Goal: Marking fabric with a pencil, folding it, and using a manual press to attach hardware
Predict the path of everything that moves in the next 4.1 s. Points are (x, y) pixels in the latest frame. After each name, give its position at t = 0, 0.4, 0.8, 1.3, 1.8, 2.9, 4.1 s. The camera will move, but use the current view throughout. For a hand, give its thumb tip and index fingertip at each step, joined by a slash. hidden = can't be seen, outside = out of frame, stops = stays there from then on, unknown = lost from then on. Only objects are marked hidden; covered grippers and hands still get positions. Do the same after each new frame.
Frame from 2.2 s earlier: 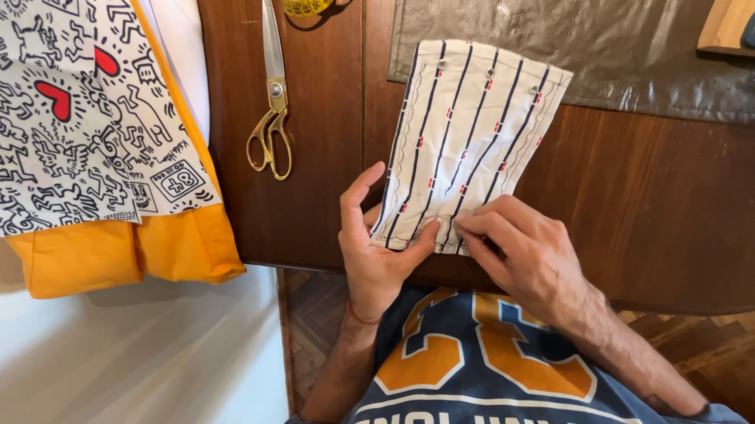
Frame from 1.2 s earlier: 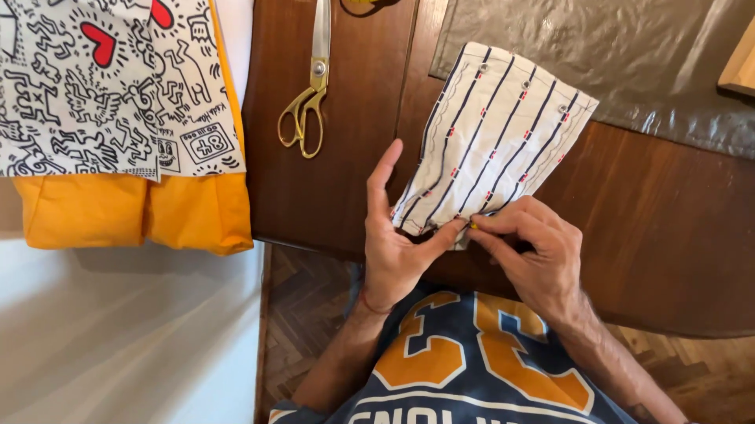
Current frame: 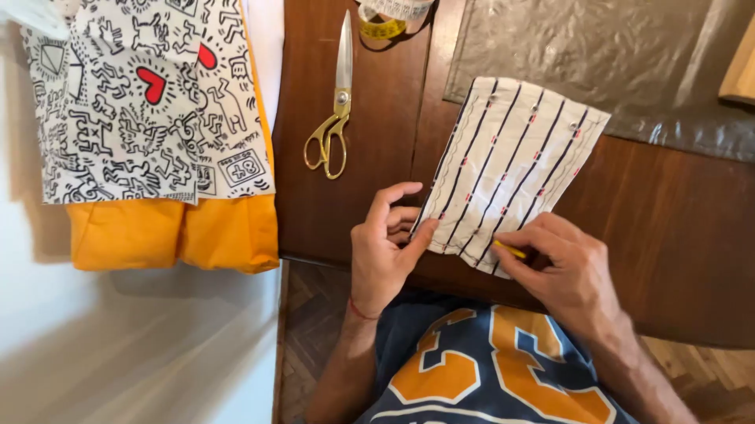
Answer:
yellow-handled seam ripper: (510, 249) (479, 243) (483, 241) (473, 235) (469, 231) (543, 271) (523, 280)
left hand: (436, 222)/(420, 189) (438, 227)/(412, 182) (436, 225)/(406, 181) (433, 225)/(398, 192) (447, 228)/(412, 191) (452, 250)/(393, 184) (485, 251)/(465, 265)
right hand: (494, 250)/(498, 242) (458, 239)/(460, 232) (464, 234)/(470, 234) (461, 230)/(463, 229) (457, 231)/(460, 222) (529, 271)/(539, 267) (507, 269)/(516, 270)

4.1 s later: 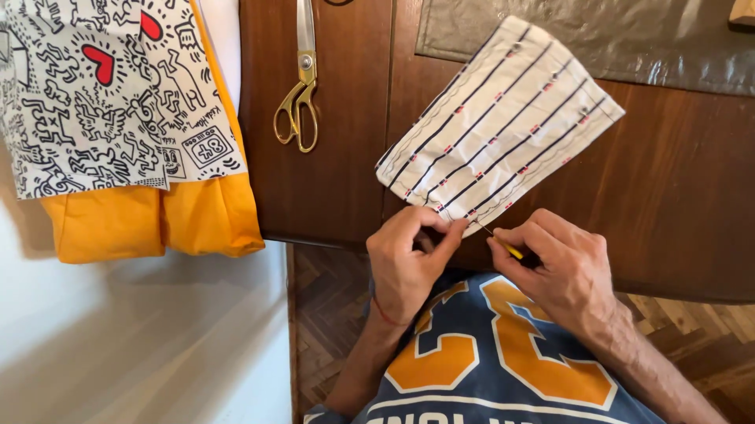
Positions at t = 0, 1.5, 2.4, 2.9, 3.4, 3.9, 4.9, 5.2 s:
white striped fabric piece: (498, 127) (501, 121) (493, 127) (494, 132) (478, 137) (464, 161) (412, 150) (426, 134)
yellow-handled seam ripper: (508, 247) (480, 232) (460, 217) (459, 215) (518, 232) (535, 33) outside outside
left hand: (464, 219)/(444, 235) (452, 213)/(438, 185) (451, 216)/(429, 166) (453, 215)/(430, 160) (422, 233)/(398, 195) (415, 209)/(417, 179) (390, 223)/(382, 208) (427, 227)/(389, 206)
right hand: (492, 237)/(501, 236) (467, 220)/(477, 226) (458, 220)/(465, 218) (455, 220)/(464, 215) (510, 238)/(515, 225) (510, 47)/(524, 31) unknown

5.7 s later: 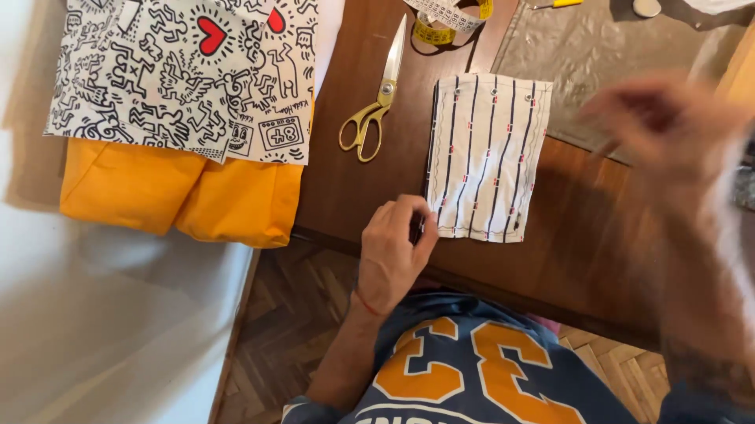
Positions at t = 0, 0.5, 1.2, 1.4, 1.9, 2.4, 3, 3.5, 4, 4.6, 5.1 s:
white striped fabric piece: (487, 157) (489, 136) (487, 133) (480, 135) (486, 246) (557, 282) (580, 319) (578, 322) (591, 331) (657, 301) (630, 230)
left hand: (431, 214)/(427, 211) (434, 196)/(433, 175) (441, 200)/(421, 169) (447, 220)/(435, 182) (471, 261)/(456, 236) (521, 334)/(530, 337) (556, 377)/(562, 388) (545, 391)/(546, 399) (580, 417)/outside (628, 334)/(621, 338) (674, 328)/(669, 297)
right hand: (603, 129)/(601, 116) (449, 202)/(453, 194) (446, 198)/(458, 188) (447, 218)/(443, 160) (479, 263)/(480, 243) (555, 342)/(536, 320) (598, 402)/(569, 364) (602, 397)/(566, 373) (600, 392)/(581, 399) (602, 365)/(649, 380) (627, 294)/(620, 274)

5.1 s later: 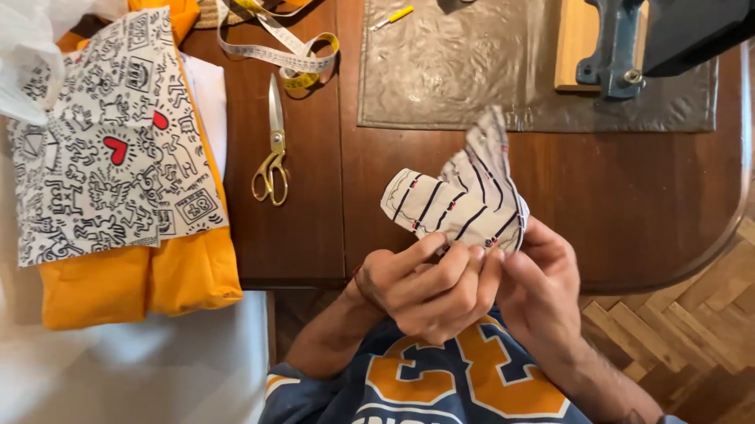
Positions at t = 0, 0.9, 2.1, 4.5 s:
white striped fabric piece: (466, 200) (550, 196) (619, 115) (610, 104)
left hand: (490, 279)/(497, 251) (565, 191)/(575, 160) (624, 80)/(605, 85) (628, 83)/(618, 59)
right hand: (506, 255)/(500, 238) (572, 184)/(618, 153) (646, 76)/(716, 59) outside

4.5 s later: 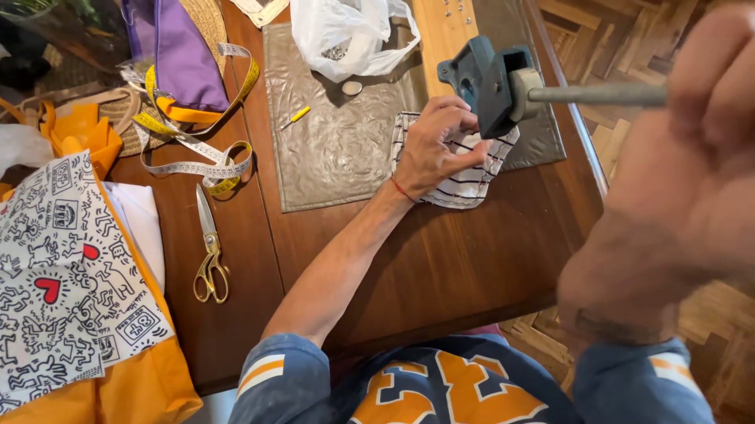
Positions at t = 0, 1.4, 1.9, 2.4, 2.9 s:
white striped fabric piece: (466, 171) (446, 151) (446, 151) (446, 151) (385, 152)
metal lever of the hand press: (602, 94) (578, 187) (585, 17) outside hidden
left hand: (488, 143)/(473, 128) (496, 27)/(476, 54) (498, 27)/(478, 49) (477, 193)/(466, 178) (461, 193)/(473, 193)
right hand: outside (656, 321)/(659, 359) (723, 9)/outside unknown

